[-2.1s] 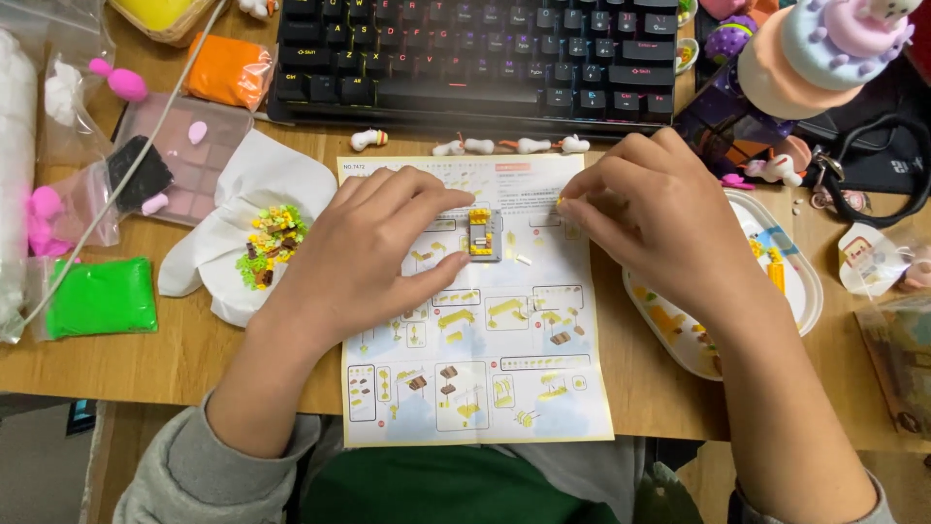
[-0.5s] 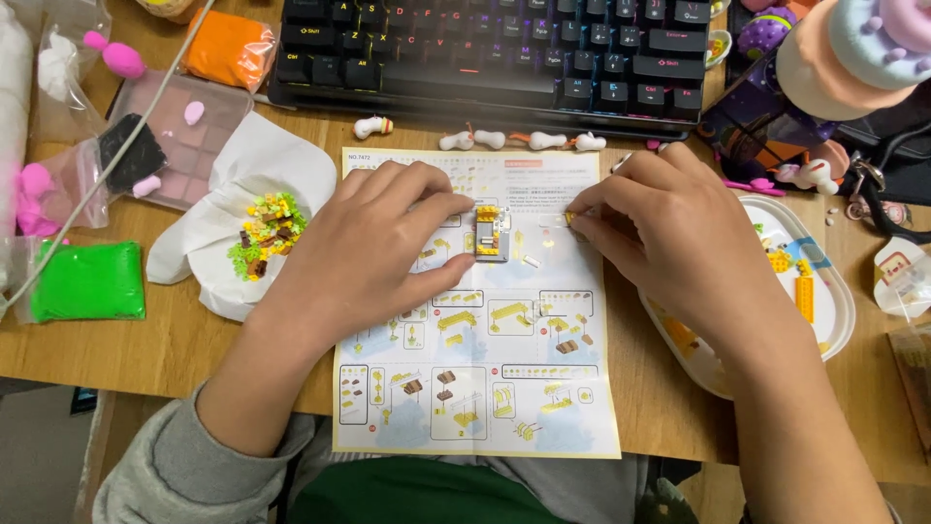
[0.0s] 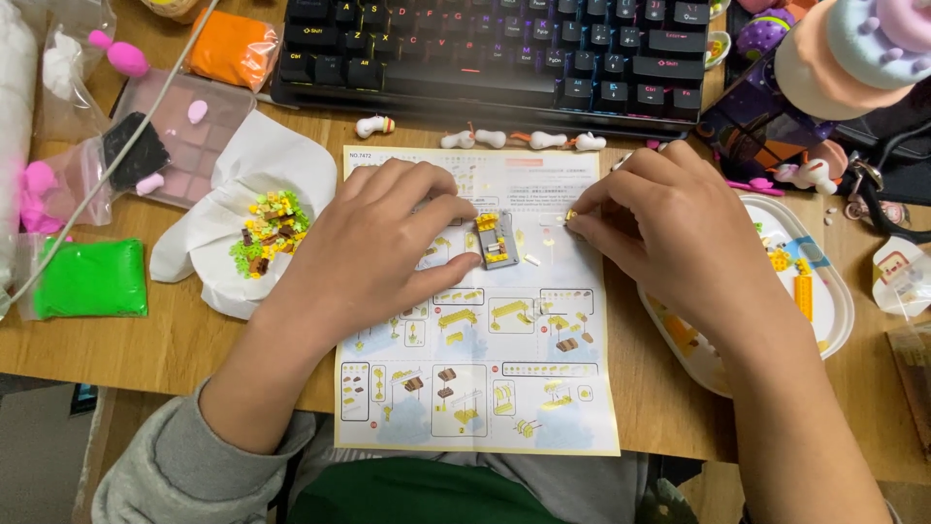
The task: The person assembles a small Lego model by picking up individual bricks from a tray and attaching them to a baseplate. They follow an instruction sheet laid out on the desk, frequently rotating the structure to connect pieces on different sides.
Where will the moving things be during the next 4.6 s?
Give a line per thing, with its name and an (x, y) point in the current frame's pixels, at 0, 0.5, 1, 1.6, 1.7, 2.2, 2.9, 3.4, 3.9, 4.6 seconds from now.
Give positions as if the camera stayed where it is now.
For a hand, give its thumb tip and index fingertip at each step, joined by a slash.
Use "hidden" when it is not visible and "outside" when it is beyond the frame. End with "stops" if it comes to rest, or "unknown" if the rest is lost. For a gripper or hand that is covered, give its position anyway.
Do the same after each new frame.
small brick model on gray baseplate: (496, 239) (497, 245) (497, 245) (494, 255) (491, 256) (477, 251) (483, 241) stops
tiny yellow brick: (569, 217) (571, 217) (570, 214) (576, 234) stops
left hand: (474, 258)/(465, 219) (474, 265)/(489, 186) (473, 255)/(509, 192) (471, 262)/(503, 218) (470, 266)/(500, 219) (460, 268)/(484, 212) (463, 255)/(471, 209) (460, 260)/(449, 222) stops
right hand: (577, 226)/(589, 215) (582, 230)/(584, 212) (581, 223)/(577, 214) (584, 251)/(582, 237) (584, 249)/(584, 238) (585, 249)/(585, 234) (582, 239)/(581, 228) stops

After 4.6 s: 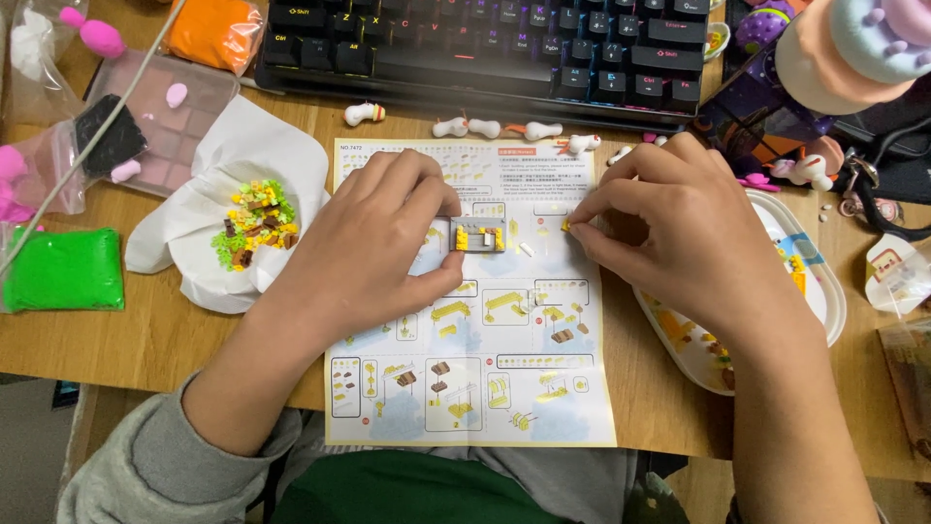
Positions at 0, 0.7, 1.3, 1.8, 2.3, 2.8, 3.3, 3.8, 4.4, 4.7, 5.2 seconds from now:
tiny yellow brick: (566, 226) (564, 225) (560, 222) (553, 221) (547, 222) (549, 220) (559, 211) (564, 203) (574, 194) stops
right hand: (576, 233)/(578, 226) (573, 234)/(575, 221) (571, 227)/(569, 218) (565, 225)/(565, 215) (558, 226)/(560, 215) (558, 225)/(564, 216) (571, 213)/(573, 205) (580, 203)/(580, 198) (591, 197)/(595, 194) (598, 191)/(601, 192) (598, 189)/(602, 190)

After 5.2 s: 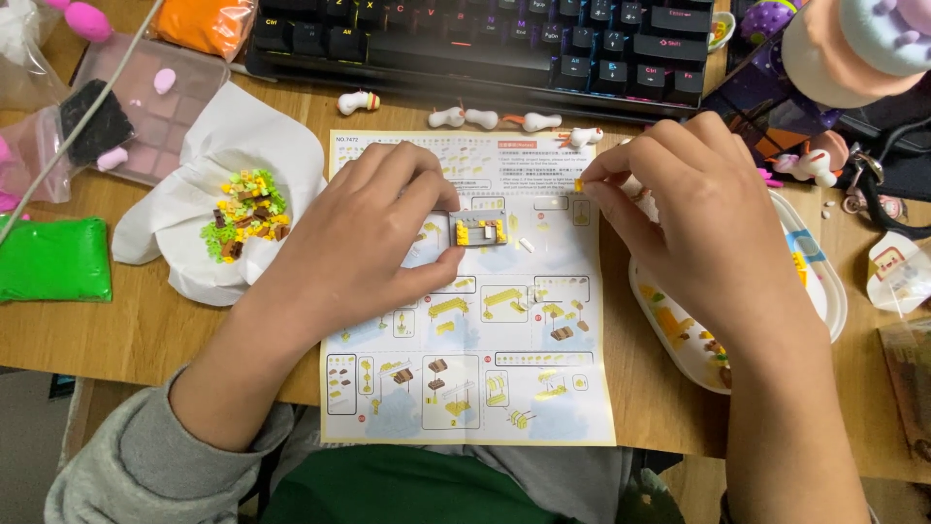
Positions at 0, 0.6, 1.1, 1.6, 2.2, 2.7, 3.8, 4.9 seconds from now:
tiny yellow brick: (579, 185) (563, 191) (477, 227) (512, 211) (500, 235) (489, 248) (483, 255) (484, 257)
left hand: (455, 248)/(442, 212) (468, 253)/(452, 215) (466, 255)/(447, 217) (430, 218)/(463, 173) (457, 244)/(478, 174) (497, 263)/(487, 187) (492, 274)/(483, 191) (473, 256)/(484, 196)
right hand: (599, 184)/(603, 185) (579, 190)/(586, 185) (492, 227)/(496, 218) (534, 218)/(533, 208) (522, 238)/(513, 232) (511, 253)/(503, 246) (501, 262)/(490, 244) (496, 261)/(491, 250)

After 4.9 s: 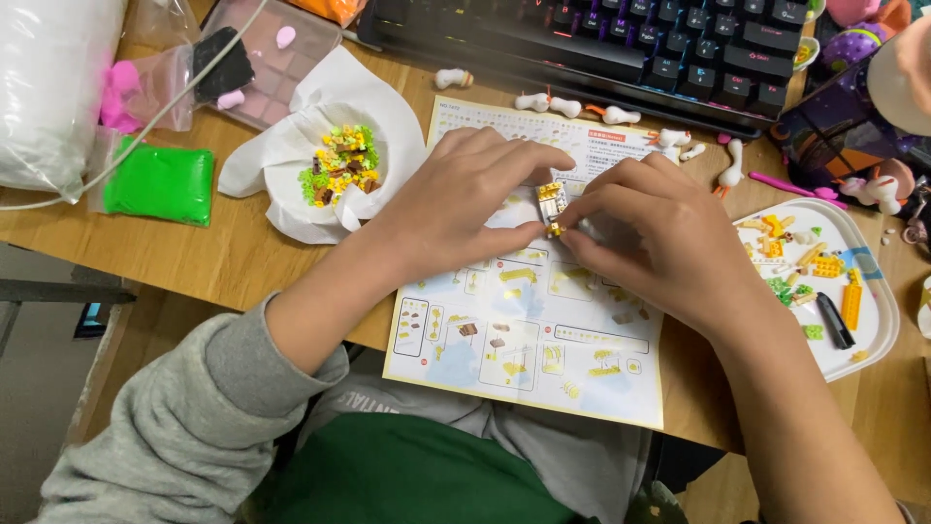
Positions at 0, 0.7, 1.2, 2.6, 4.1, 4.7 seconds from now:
small brick model on gray baseplate: (553, 205) (564, 191) (565, 192) (578, 194) (580, 194) (595, 184)
tiny yellow brick: (556, 229) (547, 231) (547, 231) (553, 190) (564, 185) (555, 152)
left hand: (542, 229)/(564, 173) (537, 207)/(565, 168) (530, 231)/(529, 202) (544, 200)/(545, 190) (560, 199)/(552, 194) (542, 162)/(550, 150)
right hand: (564, 236)/(562, 225) (572, 223)/(577, 208) (572, 220)/(572, 166) (586, 216)/(584, 177) (586, 219)/(581, 176) (602, 204)/(597, 169)

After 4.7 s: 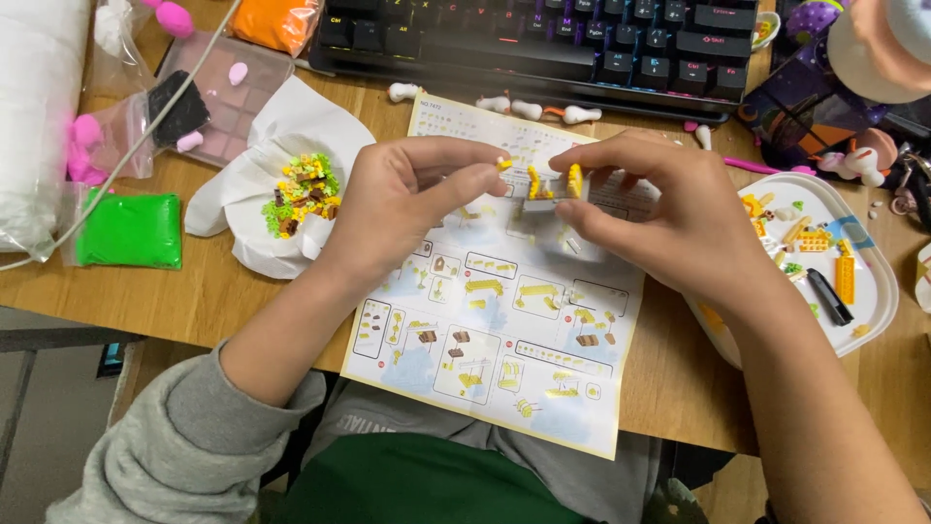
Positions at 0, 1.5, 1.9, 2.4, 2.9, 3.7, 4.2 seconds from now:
small brick model on gray baseplate: (554, 189) (534, 211) stops
tiny yellow brick: (503, 163) (512, 200) stops
left hand: (494, 173)/(504, 159) (505, 216)/(508, 209) stops
right hand: (563, 209)/(555, 174) (541, 233)/(529, 193) (550, 220)/(542, 174) (835, 56)/(809, 52) (811, 63)/(780, 46) (791, 71)/(755, 51) (660, 126)/(627, 118)

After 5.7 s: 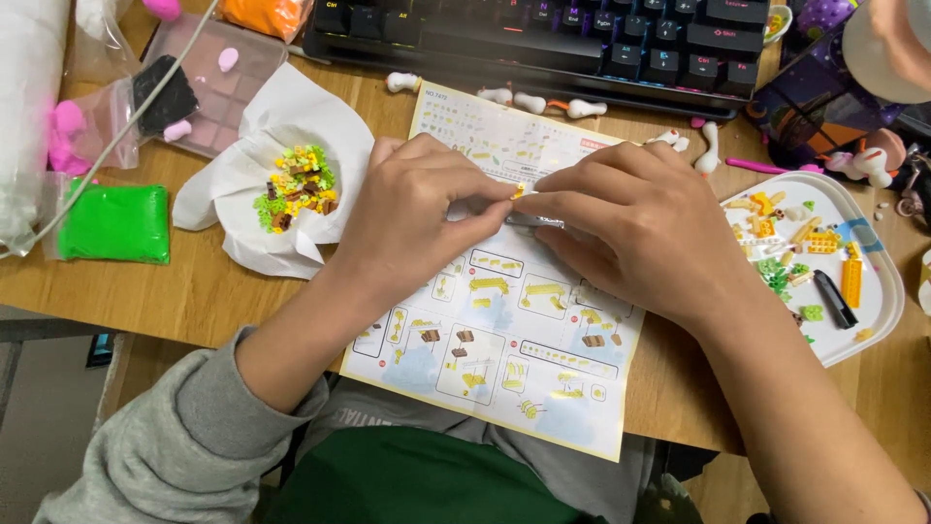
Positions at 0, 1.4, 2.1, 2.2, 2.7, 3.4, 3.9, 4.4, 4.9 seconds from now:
small brick model on gray baseplate: (535, 213) (523, 208) (545, 196) (545, 197) (526, 198) (525, 198) (525, 185) (553, 155) (552, 157)
tiny yellow brick: (518, 191) (517, 191) (523, 182) (521, 183) (509, 184) (509, 178) (505, 169) (533, 141) (534, 142)
left hand: (509, 206)/(512, 206) (511, 203)/(508, 201) (519, 204)/(520, 182) (519, 201)/(516, 187) (509, 199)/(495, 192) (512, 225)/(504, 172) (512, 206)/(498, 170) (538, 172)/(528, 138) (523, 178)/(528, 130)
right hand: (537, 224)/(523, 209) (535, 224)/(525, 206) (552, 222)/(565, 176) (551, 221)/(566, 179) (644, 208)/(647, 160) (647, 263)/(637, 228) (602, 201)/(608, 187) (611, 163)/(612, 161) (746, 164)/(709, 153)

